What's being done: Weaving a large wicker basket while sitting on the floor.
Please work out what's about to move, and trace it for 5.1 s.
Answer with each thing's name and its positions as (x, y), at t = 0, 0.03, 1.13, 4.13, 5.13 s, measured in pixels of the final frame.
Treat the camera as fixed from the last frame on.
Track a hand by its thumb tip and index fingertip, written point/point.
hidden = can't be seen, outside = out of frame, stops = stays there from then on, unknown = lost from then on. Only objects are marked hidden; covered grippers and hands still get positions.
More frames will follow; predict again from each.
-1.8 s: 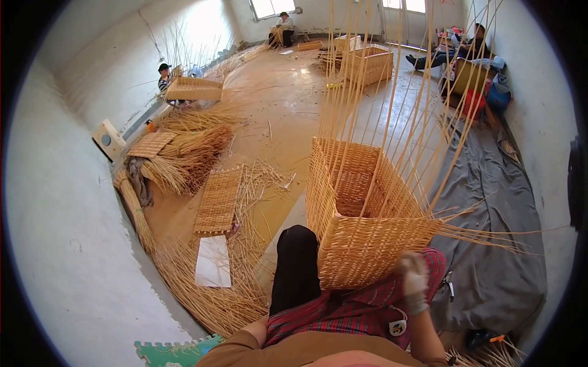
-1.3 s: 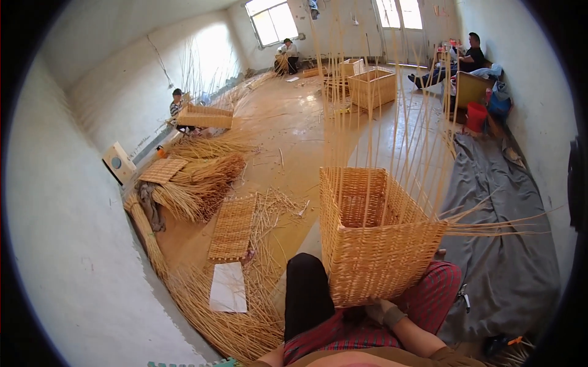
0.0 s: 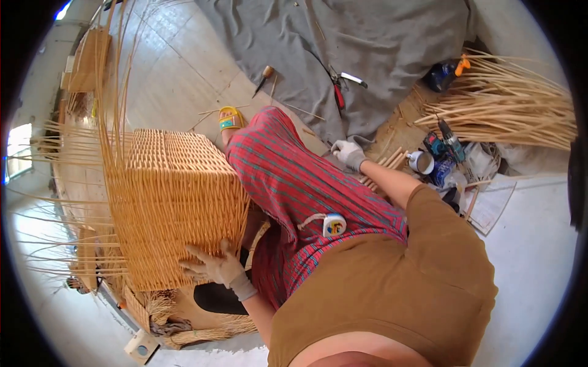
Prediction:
large unfinished wicker basket: (176, 209) (177, 209) (166, 245) (176, 221) (176, 221)
dark-bladed knife: (331, 150) (332, 145) (291, 71) hidden hidden
left hand: (222, 239)/(186, 247) (221, 238)/(183, 247) (232, 237)/(200, 240) outside (306, 268)/(306, 261)
right hand: (333, 155)/(334, 151) (331, 145)/(331, 142) (294, 87)/(289, 73) (278, 300)/(266, 301) (333, 95)/(332, 97)

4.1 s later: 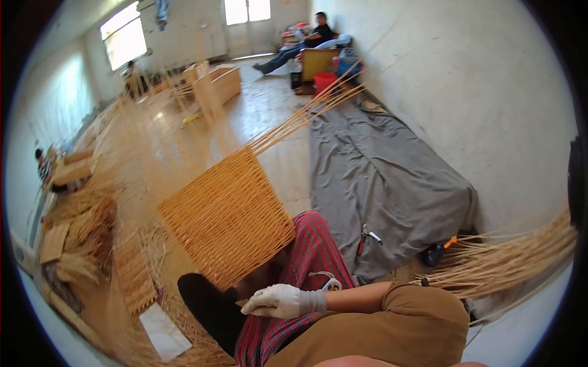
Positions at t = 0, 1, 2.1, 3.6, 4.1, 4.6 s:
large unfinished wicker basket: (227, 218) (227, 218) (241, 211) (226, 229) (229, 223) (233, 219)
left hand: outside (247, 359)/(250, 355) (205, 320)/(204, 321) outside outside outside
right hand: (259, 315)/(246, 311) (353, 245)/(351, 248) (286, 253)/(280, 255) (291, 251)/(291, 254) (290, 252)/(289, 257) (288, 253)/(287, 258)

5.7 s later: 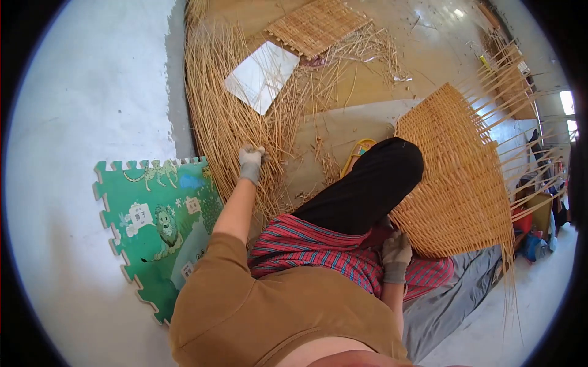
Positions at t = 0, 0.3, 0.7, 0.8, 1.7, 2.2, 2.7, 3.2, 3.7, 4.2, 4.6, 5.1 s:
large unfinished wicker basket: (454, 174) (448, 189) (456, 201) (452, 199) (459, 210) (461, 219) (451, 215) (450, 216) (445, 214) (449, 209) (458, 192) (458, 192)
long willow strand: hidden (269, 71) (485, 300) (478, 299) (470, 315) (466, 305) (496, 245) (493, 278) (484, 290) (480, 294) hidden hidden
left hand: (256, 144)/(257, 142) (316, 140)/(320, 135) (459, 175)/(474, 158) (452, 172)/(469, 154) (458, 237)/(473, 227) (487, 227)/(490, 231) (486, 220)/(489, 219) (488, 228)/(497, 231) (479, 238)/(497, 241) (479, 256)/(488, 254) (393, 181)/(401, 174) (261, 206)/(258, 205)
right hand: (409, 234)/(404, 229) (381, 225)/(377, 222) (485, 275)/(487, 265) (479, 285)/(479, 275) (486, 266)/(490, 266) (480, 265)/(486, 266) (502, 250)/(507, 247) (492, 266)/(490, 258) (488, 266)/(486, 260) (472, 301)/(477, 297) (449, 271)/(453, 263) (346, 248)/(341, 239)

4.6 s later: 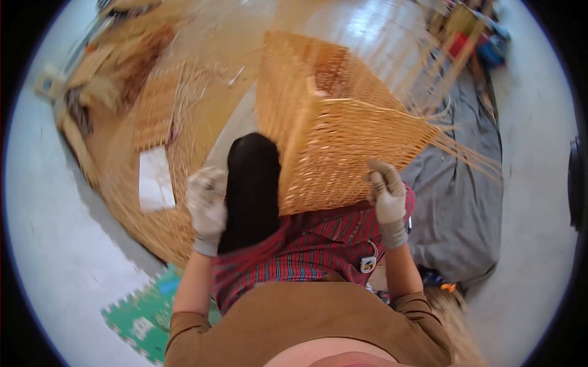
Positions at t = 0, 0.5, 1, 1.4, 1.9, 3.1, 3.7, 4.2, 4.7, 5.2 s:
long willow strand: hidden hidden hidden hidden hidden (377, 190) (363, 108) (397, 175) (205, 73) outside
left hand: (220, 182)/(219, 171) (234, 265)/(234, 267) (211, 274)/(213, 274) (212, 275)/(214, 279) (213, 282)/(216, 287) (244, 151)/(244, 148) (282, 124)/(278, 98) (327, 135)/(333, 99) (311, 109)/(323, 82) (296, 94)/(291, 96)
right hand: (375, 173)/(372, 161) (250, 254)/(243, 251) (248, 246)/(246, 246) (247, 246)/(245, 247) (242, 251)/(239, 251) (343, 151)/(359, 126) (338, 109)/(335, 101) (379, 155)/(373, 127) (316, 114)/(324, 106) (259, 30)/(251, 15)

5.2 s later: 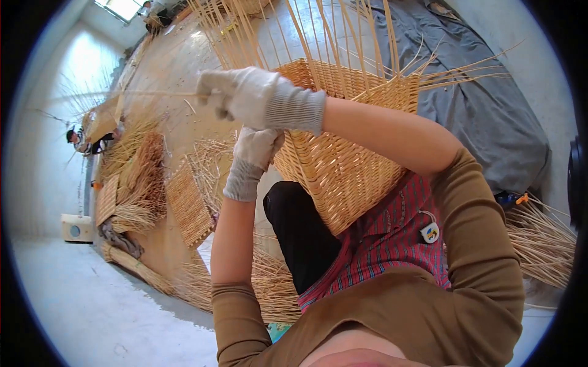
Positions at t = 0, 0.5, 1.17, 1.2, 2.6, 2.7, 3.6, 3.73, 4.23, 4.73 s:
large unfinished wicker basket: (342, 142) (332, 144) (328, 144) (328, 144) (306, 148) (299, 153) (289, 143) (289, 144) (288, 142) (283, 151)
long willow strand: (179, 95) (280, 46) (357, 97) (363, 92) (373, 53) hidden hidden hidden hidden hidden
small tape measure: (430, 233) (430, 233) (430, 233) (430, 233) (430, 233) (430, 233) (430, 233) (430, 233) (421, 237) (344, 218)
left hand: (285, 132)/(282, 137) (283, 111)/(282, 112) (299, 139)/(290, 123) (299, 138)/(290, 122) (291, 120)/(285, 90) (269, 134)/(244, 106) (214, 146)/(199, 130) (216, 148)/(195, 137) (214, 146)/(195, 141) (321, 197)/(322, 194)
right hand: (216, 109)/(201, 102) (285, 60)/(288, 57) (352, 87)/(353, 87) (354, 87)/(356, 89) (363, 82)/(355, 59) (309, 93)/(302, 60) (308, 126)/(282, 94) (391, 224)/(377, 214) (425, 244)/(414, 231) (346, 220)/(337, 193)

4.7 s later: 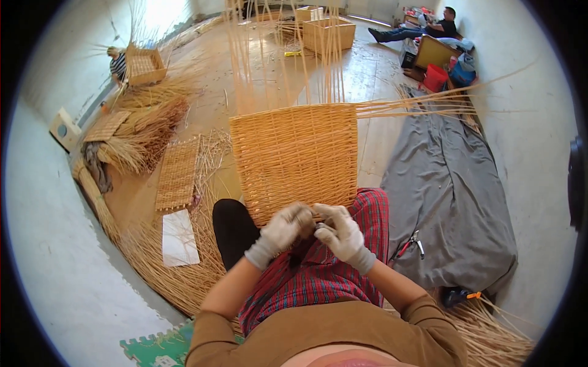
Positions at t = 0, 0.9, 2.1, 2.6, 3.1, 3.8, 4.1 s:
large unfinished wicker basket: (296, 161) (294, 154) (291, 138) (288, 157) (282, 142) stops
small tape measure: (319, 227) (321, 209) (297, 232) (288, 236) (289, 238) (288, 227) (284, 220)
left hand: (306, 208)/(307, 208) (284, 214)/(289, 187) (295, 197)/(301, 201) (288, 201)/(293, 205) (284, 205)/(289, 210) (273, 203)/(280, 208) (275, 188)/(279, 192)
right hand: (319, 232)/(321, 210) (314, 189)/(309, 202) (352, 209)/(344, 206) (402, 245)/(417, 232) (401, 252)/(422, 246) (408, 254)/(422, 246) (404, 257)/(406, 253)

